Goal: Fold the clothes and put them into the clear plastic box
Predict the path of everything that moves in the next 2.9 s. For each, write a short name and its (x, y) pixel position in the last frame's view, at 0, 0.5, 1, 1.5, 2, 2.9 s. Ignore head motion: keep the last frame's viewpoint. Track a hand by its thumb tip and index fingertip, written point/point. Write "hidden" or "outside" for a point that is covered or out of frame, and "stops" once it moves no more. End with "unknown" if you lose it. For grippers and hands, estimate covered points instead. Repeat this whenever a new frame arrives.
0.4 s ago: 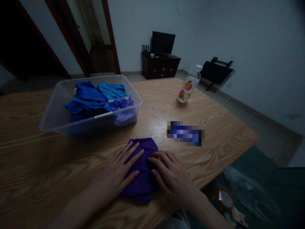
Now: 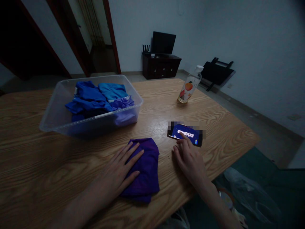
purple garment: (142, 169) (142, 169) (142, 169) (139, 170) (141, 170) (144, 159)
left hand: (138, 171)/(144, 152) (138, 171)/(144, 151) (139, 171)/(144, 153) (136, 162)/(125, 161) (137, 163)/(135, 160) (137, 161)/(136, 147)
right hand: (176, 147)/(176, 145) (174, 151)/(170, 146) (175, 147)/(175, 141) (152, 169)/(148, 166) (151, 173)/(147, 171) (151, 172)/(155, 150)

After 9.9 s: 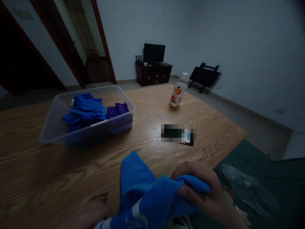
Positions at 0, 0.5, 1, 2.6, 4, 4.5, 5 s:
light blue T-shirt with white print: (150, 197) (90, 226) (120, 181) (121, 183) (114, 182) stops
right hand: (175, 189)/(173, 184) (181, 143)/(168, 140) (141, 145)/(132, 139) (131, 152)/(128, 151) (121, 161)/(117, 162) (125, 164)/(120, 166) (157, 188)/(146, 200)

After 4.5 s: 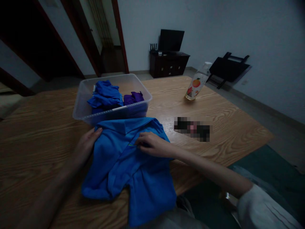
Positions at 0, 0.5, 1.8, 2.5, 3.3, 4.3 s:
light blue T-shirt with white print: (131, 162) (132, 162) (140, 169) (136, 163) (139, 154) (133, 153)
left hand: (106, 127)/(110, 128) (108, 129)/(113, 130) (129, 141)/(125, 151) (124, 151)/(135, 140) (134, 133)/(135, 131) (148, 160)/(150, 141)
right hand: (140, 148)/(136, 149) (170, 173)/(160, 180) (164, 227)/(163, 220) (163, 189)/(152, 188) (143, 136)/(137, 134) (167, 154)/(161, 140)

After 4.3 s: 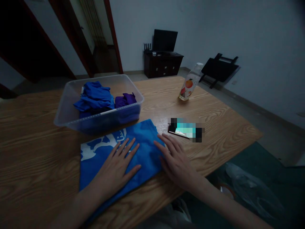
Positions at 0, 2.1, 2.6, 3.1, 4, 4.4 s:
light blue T-shirt with white print: (124, 159) (122, 178) (129, 186) (136, 184) (140, 165) (139, 164)
right hand: (160, 158)/(153, 144) (142, 228)/(131, 219) outside/(148, 221) (169, 185)/(169, 186) (154, 159)/(149, 145) (146, 176)/(142, 149)

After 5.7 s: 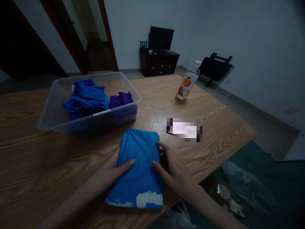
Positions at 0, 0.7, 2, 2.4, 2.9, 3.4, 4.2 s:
light blue T-shirt with white print: (138, 169) (134, 140) (148, 175) (148, 174) (150, 157) (146, 150) (142, 163)
left hand: (135, 156)/(132, 145) (121, 150)/(118, 135) (140, 159)/(140, 150) (140, 161)/(141, 149) (140, 157)/(123, 128) (136, 165)/(131, 134) (125, 179)/(134, 166)
right hand: (155, 161)/(157, 143) (156, 142)/(150, 130) (159, 161)/(152, 149) (158, 158)/(153, 148) (164, 149)/(170, 130) (160, 160)/(165, 136) (167, 163)/(155, 153)

